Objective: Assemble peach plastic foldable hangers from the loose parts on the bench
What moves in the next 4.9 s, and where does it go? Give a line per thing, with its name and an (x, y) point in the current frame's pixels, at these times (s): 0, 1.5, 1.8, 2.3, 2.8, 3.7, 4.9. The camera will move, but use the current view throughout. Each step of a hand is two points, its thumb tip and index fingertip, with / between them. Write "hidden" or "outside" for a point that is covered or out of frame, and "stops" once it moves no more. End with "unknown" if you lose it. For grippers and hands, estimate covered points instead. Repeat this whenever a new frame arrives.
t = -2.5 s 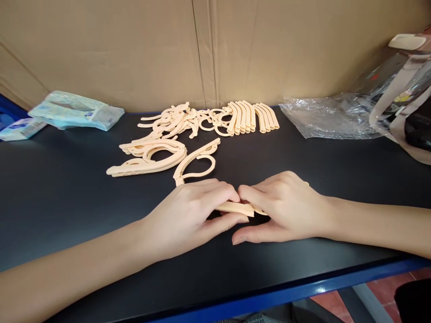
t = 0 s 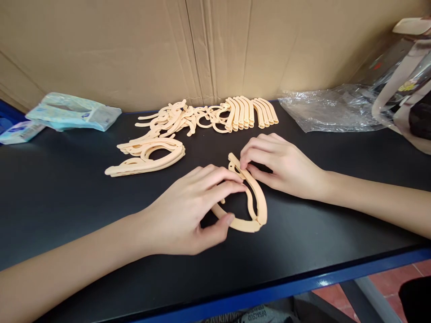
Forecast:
peach foldable hanger: (245, 198) (213, 168) (135, 140) (150, 149) (153, 149) stops
left hand: (228, 209)/(247, 195) (221, 194)/(210, 138) (141, 150)/(136, 118) (149, 169)/(149, 131) (157, 171)/(147, 137) (152, 170)/(146, 135) (152, 171)/(146, 135)
right hand: (247, 164)/(245, 171) (251, 139)/(254, 154) (247, 149)/(251, 162) (241, 175)/(244, 179) stops

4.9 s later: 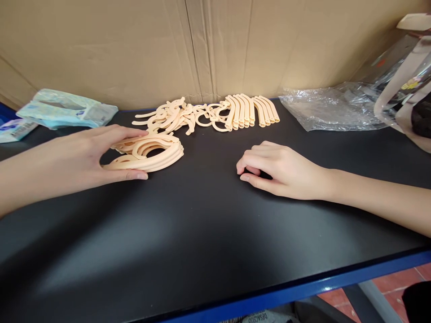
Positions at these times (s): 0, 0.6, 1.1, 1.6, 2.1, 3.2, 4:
right hand: (243, 175)/(245, 179) (244, 175)/(246, 179) (243, 175)/(245, 178) (242, 176)/(244, 179) (242, 175)/(244, 178) (245, 220)/(238, 199) (242, 249)/(222, 221)

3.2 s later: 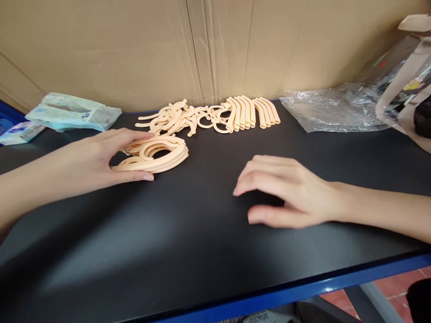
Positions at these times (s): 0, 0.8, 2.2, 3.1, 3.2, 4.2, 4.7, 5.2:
peach hanger arm piece with curved notch: hidden hidden hidden hidden hidden (146, 134) (131, 103) (165, 134)
left hand: (157, 175)/(152, 137) (151, 165)/(151, 136) (133, 131)/(146, 140) (136, 132)/(144, 139) (138, 133)/(144, 139) (142, 139)/(142, 146) (108, 112)/(124, 120) unknown
right hand: (245, 220)/(238, 200) (243, 249)/(223, 221) (243, 251)/(223, 222) (242, 248)/(223, 221) (242, 248)/(223, 221) (243, 249)/(224, 221) (243, 248)/(223, 221) (245, 181)/(231, 131)

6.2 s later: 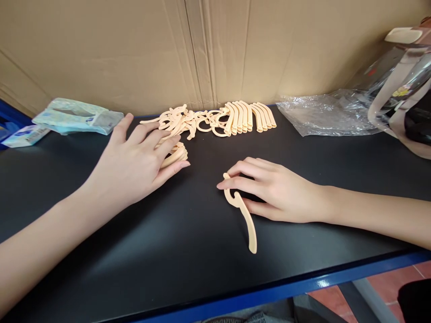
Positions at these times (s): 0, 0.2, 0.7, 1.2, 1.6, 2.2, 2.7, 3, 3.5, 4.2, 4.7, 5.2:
peach hanger arm piece with curved notch: (241, 206) (241, 206) (241, 206) (242, 206) (242, 206) (242, 207) (241, 207) (242, 207) (241, 207) (242, 207) (233, 212) (234, 212)
peach hanger arm piece with curved notch: hidden hidden hidden hidden hidden (174, 126) (174, 123) (172, 119) (198, 135) (215, 173) (194, 180) (205, 185)
left hand: (186, 160)/(181, 139) (188, 165)/(180, 138) (166, 133)/(168, 135) (168, 135)/(173, 142) (172, 136)/(173, 146) (170, 135)/(175, 145) (173, 136)/(176, 145) (173, 135)/(175, 133) (192, 169)/(200, 144) (203, 204)/(214, 203) (205, 212)/(204, 218) (167, 138)/(170, 138)

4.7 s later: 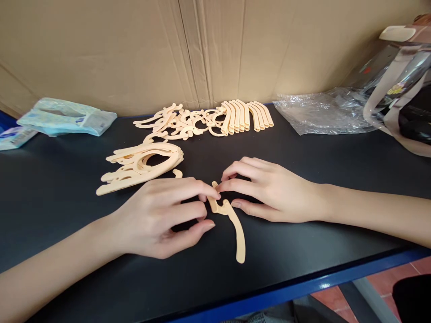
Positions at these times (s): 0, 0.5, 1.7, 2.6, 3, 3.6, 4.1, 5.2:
peach foldable hanger: (145, 169) (145, 169) (160, 167) (167, 186) stops
peach foldable hanger: (138, 158) hidden hidden (171, 161) stops
peach hanger arm piece with curved notch: (191, 182) (203, 190) stops
left hand: (202, 216)/(202, 222) (161, 139)/(165, 139) (158, 139)/(154, 146) (179, 159)/(176, 146) (177, 157)/(174, 146) (179, 156)/(178, 147) (179, 158)/(179, 148) (180, 160)/(180, 149)

